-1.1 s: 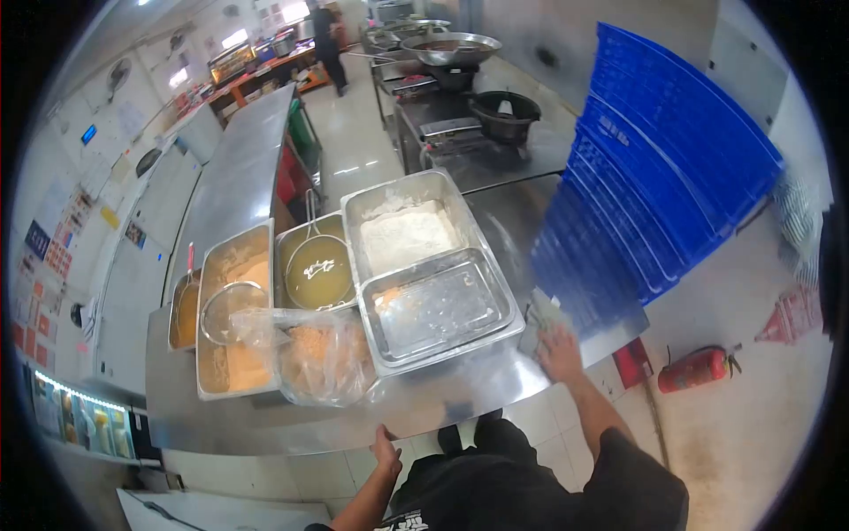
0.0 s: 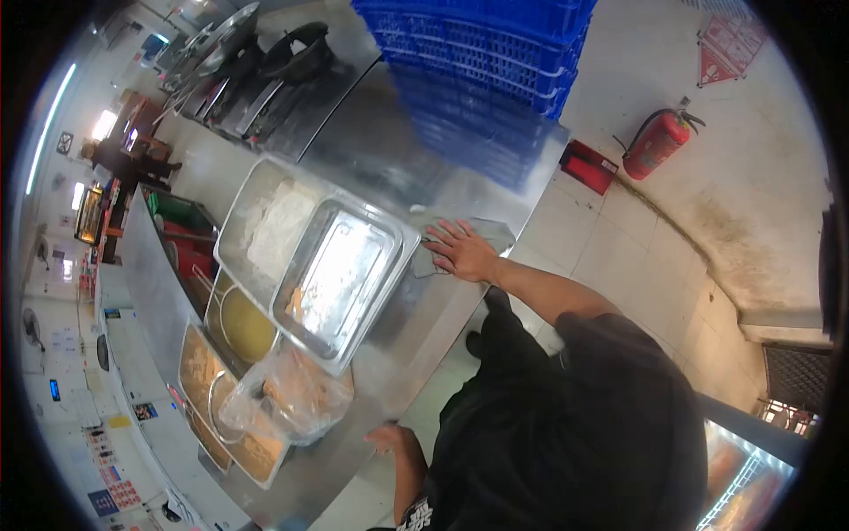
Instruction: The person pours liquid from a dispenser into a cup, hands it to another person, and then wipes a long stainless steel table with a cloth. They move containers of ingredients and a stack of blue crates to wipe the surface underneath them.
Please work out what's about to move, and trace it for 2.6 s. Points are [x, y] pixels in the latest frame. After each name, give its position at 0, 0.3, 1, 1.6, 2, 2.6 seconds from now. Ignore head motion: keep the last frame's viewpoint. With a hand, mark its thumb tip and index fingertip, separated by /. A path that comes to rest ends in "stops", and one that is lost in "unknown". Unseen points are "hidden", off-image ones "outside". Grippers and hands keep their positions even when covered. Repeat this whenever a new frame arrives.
gray-green cleaning cloth: [458, 243] [546, 121] [547, 118] [489, 218] [451, 253] [360, 438]
left hand: [363, 431]/[382, 442] [372, 423]/[384, 430] [364, 434]/[378, 444] [366, 431]/[382, 445] [374, 435]/[378, 445] [445, 440]/[445, 443]
right hand: [445, 251]/[435, 229] [540, 124]/[547, 112] [540, 127]/[549, 117] [481, 256]/[480, 228] [469, 271]/[455, 251] [379, 449]/[363, 456]

